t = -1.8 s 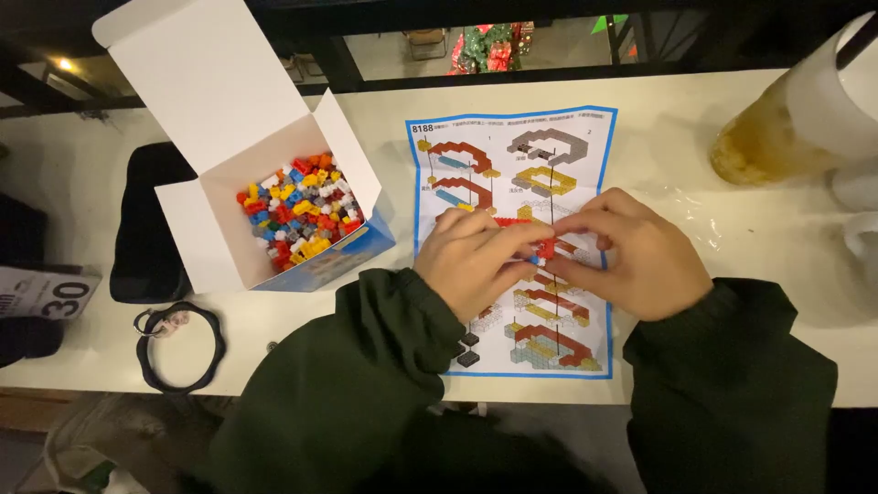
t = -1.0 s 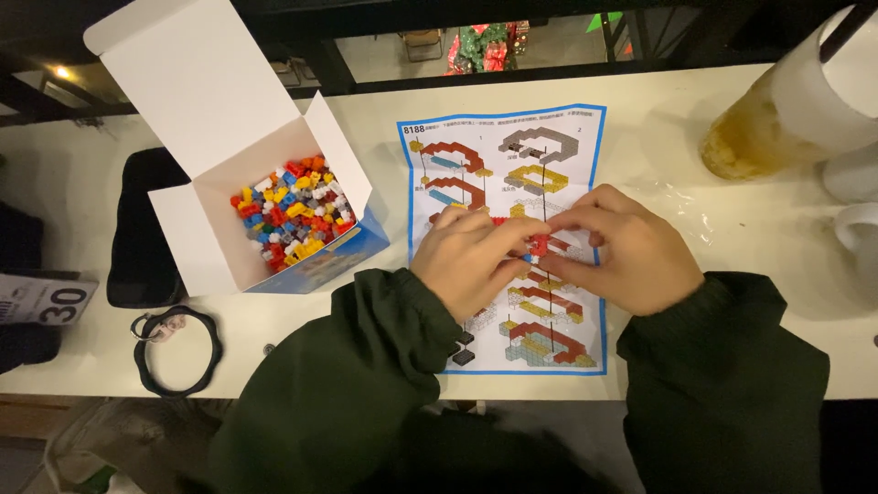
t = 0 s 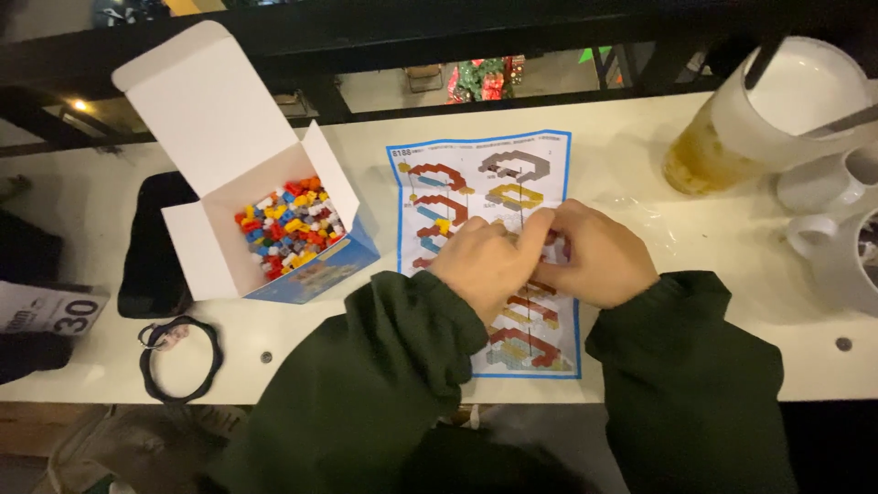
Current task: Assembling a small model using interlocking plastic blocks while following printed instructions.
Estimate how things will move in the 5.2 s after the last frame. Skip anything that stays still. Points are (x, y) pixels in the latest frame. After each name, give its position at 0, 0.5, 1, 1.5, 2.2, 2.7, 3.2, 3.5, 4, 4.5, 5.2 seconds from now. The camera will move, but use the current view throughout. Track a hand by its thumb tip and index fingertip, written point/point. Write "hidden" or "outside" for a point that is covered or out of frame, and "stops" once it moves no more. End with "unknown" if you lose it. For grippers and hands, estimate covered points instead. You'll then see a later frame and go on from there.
red arch-shaped block assembly: (513, 252) (500, 251) (486, 251) stops
left hand: (522, 260)/(532, 228) (527, 230)/(536, 227) (384, 286)/(382, 296) (312, 244)/(310, 226) (300, 223)/(315, 224) (311, 236)/(318, 230) (272, 220)/(297, 178) (300, 218)/(303, 198) (307, 215)/(298, 203) (304, 201)/(298, 194) (477, 305)/(453, 284)
right hand: (523, 272)/(541, 246) (532, 271)/(543, 241) (515, 267)/(527, 241) (524, 254)/(526, 243) (528, 251)/(527, 243) (534, 250)/(529, 236) (530, 250)/(526, 241) (530, 252)/(527, 240) (529, 249)/(527, 242) (534, 245)/(527, 238) (526, 264)/(525, 241)

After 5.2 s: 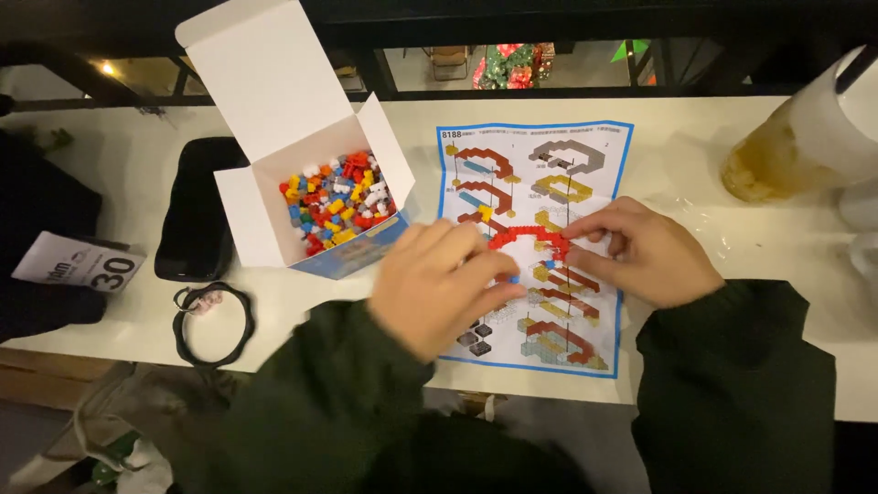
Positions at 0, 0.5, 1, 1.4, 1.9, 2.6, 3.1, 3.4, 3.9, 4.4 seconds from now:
red arch-shaped block assembly: (531, 239) (542, 238) (543, 237) (544, 239) (545, 238) (552, 238) (552, 242) (530, 238) stops
small blue block: (514, 279) (538, 268) (544, 263) (545, 263) (544, 263) (546, 262) (548, 264) hidden hidden hidden
left hand: (525, 294)/(502, 270) (544, 274)/(531, 257) (535, 266)/(529, 257) (540, 262)/(537, 254) (538, 264)/(533, 256) (547, 257)/(538, 253) (534, 257)/(530, 258) (535, 289)/(547, 266) (508, 334)/(545, 271) (503, 337)/(549, 279)

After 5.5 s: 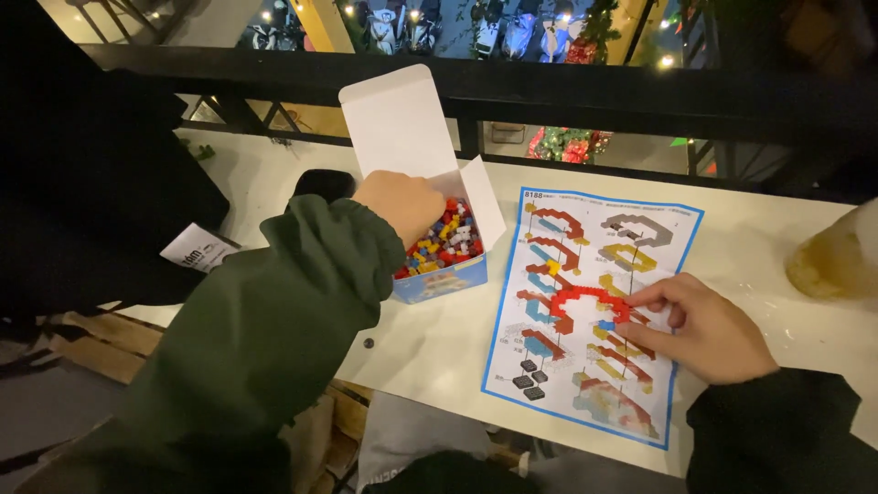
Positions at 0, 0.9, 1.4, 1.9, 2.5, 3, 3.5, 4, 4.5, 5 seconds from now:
red arch-shaped block assembly: (590, 301) (589, 301) (588, 301) (588, 300) (602, 297) (602, 295) (608, 300) (617, 303) (617, 301) (590, 294)
left hand: (426, 245)/(425, 218) (435, 233)/(432, 212) (433, 231)/(421, 215) (519, 331)/(548, 307) (592, 315)/(592, 311) (593, 317)/(586, 310) (597, 320)/(592, 310) (592, 317)/(595, 316) (579, 322)/(591, 325) (589, 338)/(607, 313)

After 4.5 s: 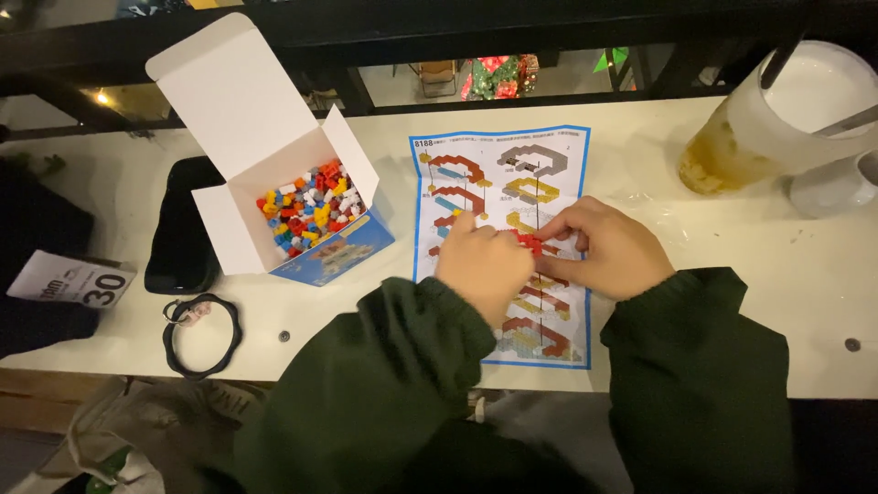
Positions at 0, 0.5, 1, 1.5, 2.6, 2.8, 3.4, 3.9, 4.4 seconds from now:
red arch-shaped block assembly: (528, 243) (501, 241) (503, 243) stops
small blue block: hidden hidden hidden hidden hidden hidden hidden (322, 181) (486, 279)
left hand: (497, 272)/(507, 273) (502, 288)/(515, 258) (500, 316)/(522, 280) (355, 249)/(361, 274) (348, 190)/(356, 182) (348, 189)/(349, 189) (347, 185)/(355, 186) (311, 185)/(324, 185) (483, 282)/(474, 271)

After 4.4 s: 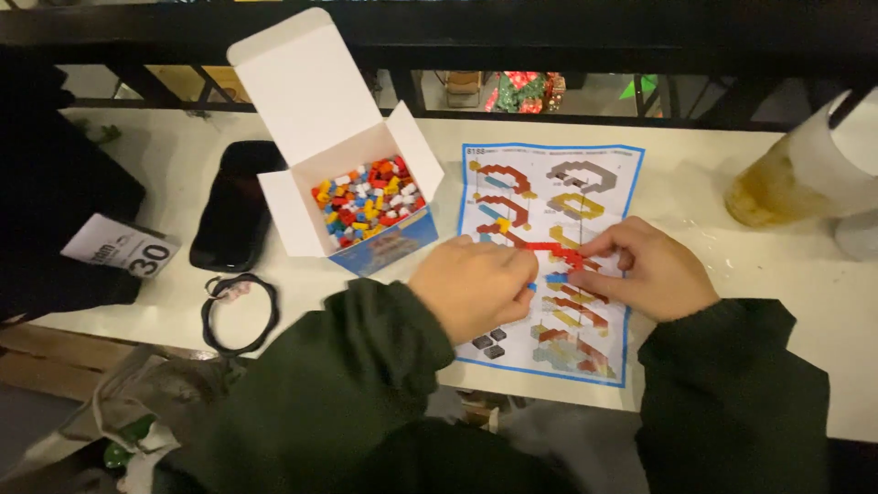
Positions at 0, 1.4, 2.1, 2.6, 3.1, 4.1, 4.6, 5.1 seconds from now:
small blue block: (531, 287) hidden (553, 277) hidden hidden (557, 283) stops
left hand: (528, 289)/(519, 278) (535, 279)/(535, 272) (535, 279)/(533, 265) (561, 279)/(556, 288) (558, 278)/(555, 303) (537, 335)/(543, 281) (537, 337)/(542, 296) (535, 331)/(542, 290)

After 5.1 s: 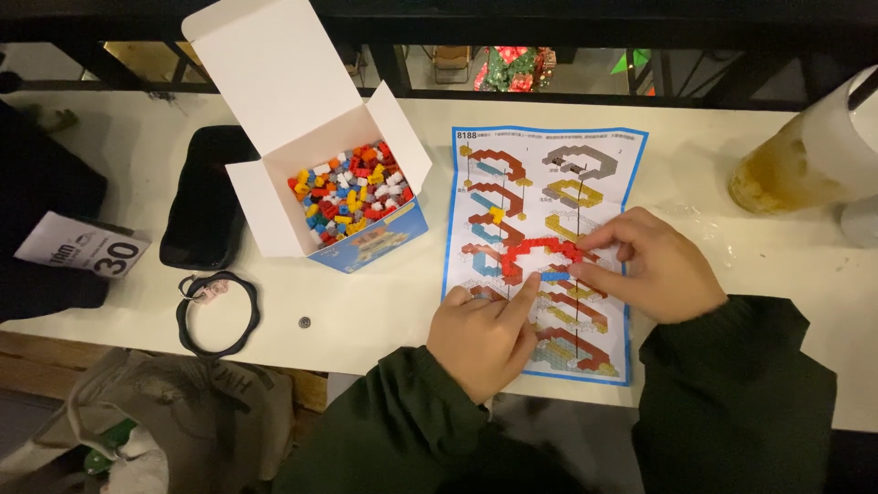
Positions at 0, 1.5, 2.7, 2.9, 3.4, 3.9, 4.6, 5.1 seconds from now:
left hand: (529, 326)/(537, 283) (505, 215)/(498, 164) (506, 228)/(498, 180) (505, 228)/(498, 179) (509, 227)/(495, 180) (505, 225)/(491, 178) (501, 225)/(484, 169) (499, 224)/(483, 166)
right hand: (583, 274)/(587, 249) (557, 287)/(587, 251) stops

